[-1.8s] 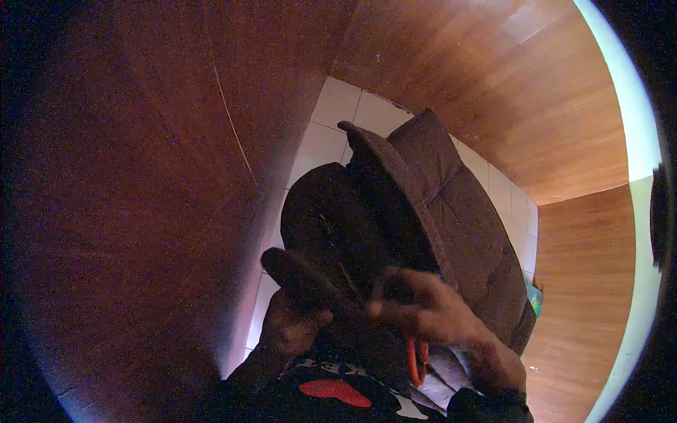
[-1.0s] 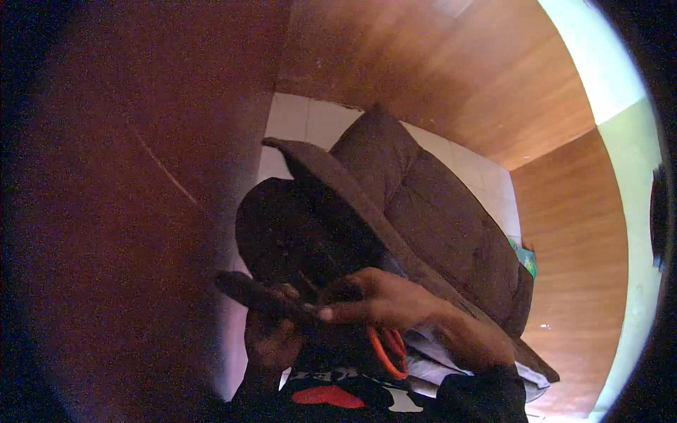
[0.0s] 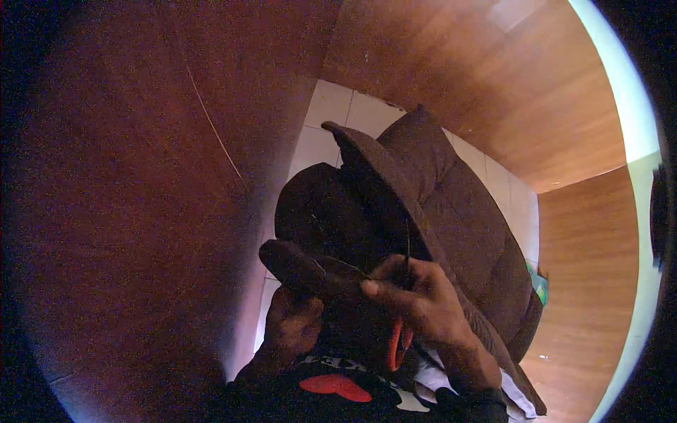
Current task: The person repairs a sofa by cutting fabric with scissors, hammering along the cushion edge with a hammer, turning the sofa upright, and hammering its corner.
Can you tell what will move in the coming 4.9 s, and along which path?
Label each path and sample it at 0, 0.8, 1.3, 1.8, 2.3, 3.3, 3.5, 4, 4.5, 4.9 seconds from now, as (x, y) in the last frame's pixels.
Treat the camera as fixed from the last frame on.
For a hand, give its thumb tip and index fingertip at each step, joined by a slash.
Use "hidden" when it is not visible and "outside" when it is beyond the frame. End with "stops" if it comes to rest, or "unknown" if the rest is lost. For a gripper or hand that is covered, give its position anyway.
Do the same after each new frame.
orange-handled scissors: (402, 307) (384, 300) (413, 323) (398, 311) (395, 310) (404, 297) (404, 289) (394, 287) stops
long brown upholstered panel: (360, 301) (361, 312) (365, 336) (376, 337) (375, 317) (375, 298) (374, 290) (369, 287) (369, 290) (369, 295)
left hand: (314, 298)/(313, 272) (309, 292)/(320, 264) (302, 315)/(313, 299) (307, 309)/(321, 298) (326, 254)/(340, 245) (338, 256)/(333, 258) (338, 243)/(335, 240) (330, 213)/(306, 182) (351, 244)/(313, 199) (353, 251)/(307, 201)
right hand: (365, 288)/(372, 289) (343, 292)/(352, 285) (370, 318)/(373, 314) (385, 322)/(383, 306) (384, 317)/(394, 302) (390, 300)/(396, 292) (385, 291)/(399, 285) stops

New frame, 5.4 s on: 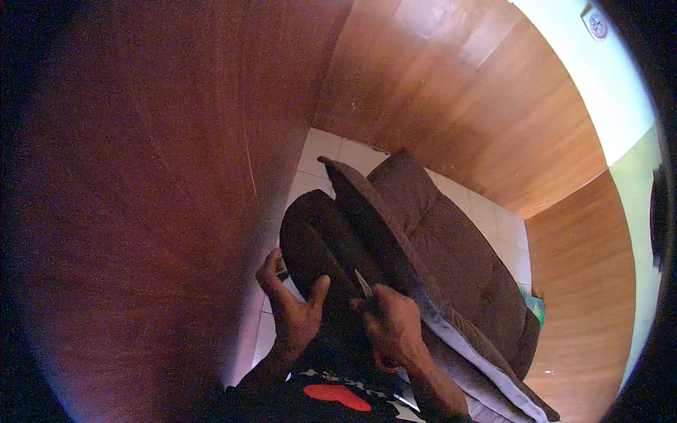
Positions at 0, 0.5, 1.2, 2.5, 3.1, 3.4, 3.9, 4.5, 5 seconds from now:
orange-handled scissors: (374, 312) (377, 314) (373, 309) (357, 285) (356, 275) (363, 279) (356, 273) (379, 310) outside
long brown upholstered panel: (354, 317) (355, 322) (354, 323) (360, 327) (365, 316) (365, 319) (366, 313) (357, 306) (448, 271)
left hand: (331, 284)/(285, 251) (335, 295)/(327, 291) (333, 281)/(325, 288) (295, 286)/(277, 262) (320, 237)/(294, 204) (321, 244)/(296, 211) unknown
right hand: (356, 307)/(375, 305) (359, 314)/(373, 307) (359, 306)/(373, 300) (336, 283)/(348, 266) (331, 269)/(340, 244) (334, 277)/(365, 244) (329, 273)/(362, 239) (352, 315)/(381, 283) outside

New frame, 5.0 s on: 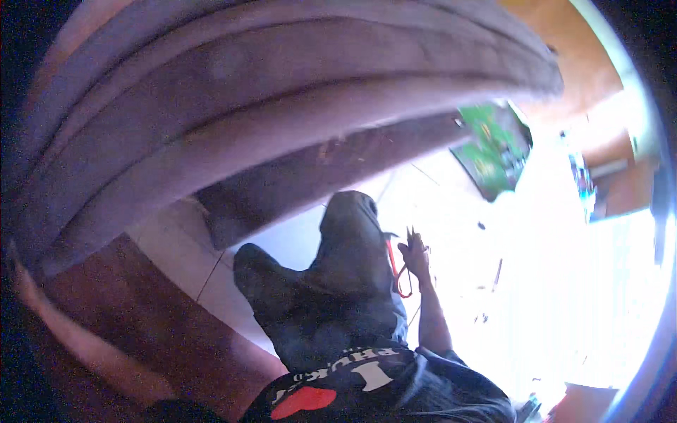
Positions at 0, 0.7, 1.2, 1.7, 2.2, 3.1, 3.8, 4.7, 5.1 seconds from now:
orange-handled scissors: (407, 266) (379, 243) hidden hidden hidden hidden hidden hidden hidden
claw hammer with orange handle: (392, 260) (406, 211) (427, 108) (30, 254) hidden (27, 221) (51, 206) (45, 225) (53, 229)
right hand: (395, 252)/(403, 249) (376, 253)/(386, 248) (381, 162)/(379, 142) (65, 244)/(28, 238) unknown

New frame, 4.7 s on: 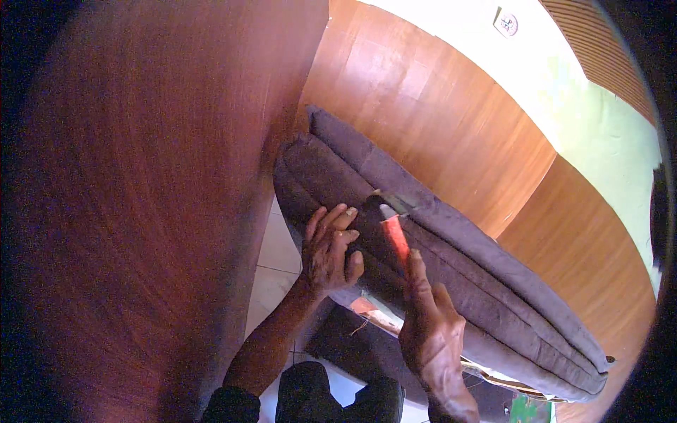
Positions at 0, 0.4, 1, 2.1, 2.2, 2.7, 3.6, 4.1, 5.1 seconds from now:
claw hammer with orange handle: (399, 241) (392, 248) (405, 258) (463, 327) (482, 320) (432, 279) (523, 362) (528, 358) (527, 382)
left hand: (359, 249)/(352, 234) (357, 245)/(351, 232) (356, 243)/(359, 221) (412, 282)/(420, 265) (396, 258)/(402, 244) (374, 242)/(384, 234) (426, 277)/(426, 255) (489, 342)/(490, 312) (483, 331)/(490, 307)
right hand: (420, 307)/(414, 256) (419, 305)/(410, 255) (427, 316)/(425, 270) (464, 371)/(476, 339) (472, 365)/(490, 333) (451, 338)/(453, 292) (500, 391)/(521, 367) (519, 389)/(537, 365) (512, 408)/(532, 390)

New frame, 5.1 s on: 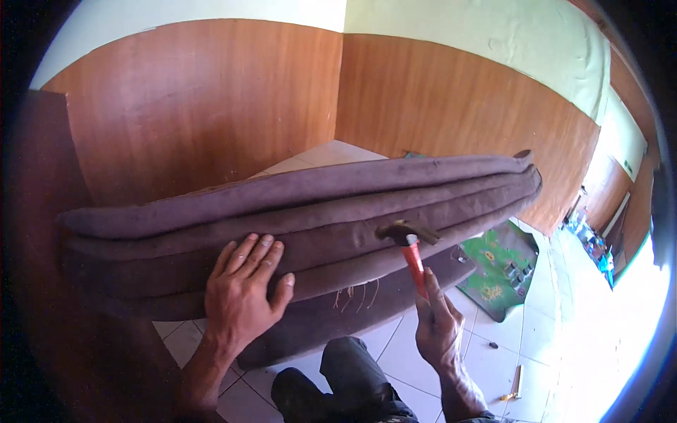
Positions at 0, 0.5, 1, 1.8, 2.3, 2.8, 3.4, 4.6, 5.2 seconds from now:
claw hammer with orange handle: (416, 269) (456, 241) (450, 230) (374, 214) (379, 174) (327, 215) (372, 226) (417, 410) (420, 392)
left hand: (288, 275)/(276, 246) (348, 257)/(335, 232) (335, 255)/(329, 233) (319, 258)/(309, 235) (286, 271)/(283, 245) (249, 270)/(244, 247) (254, 254)/(252, 244) (252, 239)/(243, 222) (260, 215)/(253, 203)
right hand: (424, 302)/(430, 272) (460, 275)/(465, 247) (458, 265)/(460, 239) (422, 242)/(396, 211) (420, 221)/(404, 182) (386, 242)/(359, 210) (406, 243)/(399, 211) (414, 407)/(415, 409) (283, 263)/(281, 229)

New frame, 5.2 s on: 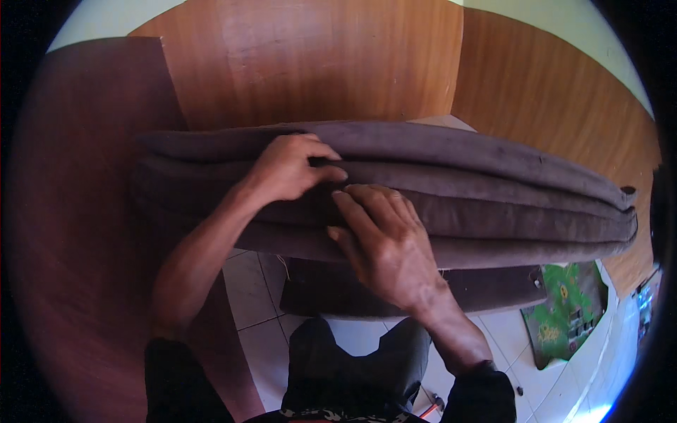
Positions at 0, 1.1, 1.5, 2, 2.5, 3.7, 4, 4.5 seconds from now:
left hand: (337, 175)/(333, 159) (323, 202)/(322, 171) (313, 199)/(319, 172) (286, 165)/(288, 145) (252, 141)/(246, 127) (342, 148)/(342, 123) (357, 142)/(356, 109) (157, 209)/(149, 212)
right hand: (343, 236)/(351, 197) (342, 198)/(340, 170) (344, 218)/(356, 169) (453, 347)/(460, 338) outside (448, 369)/(448, 367) (433, 400)/(432, 398) outside

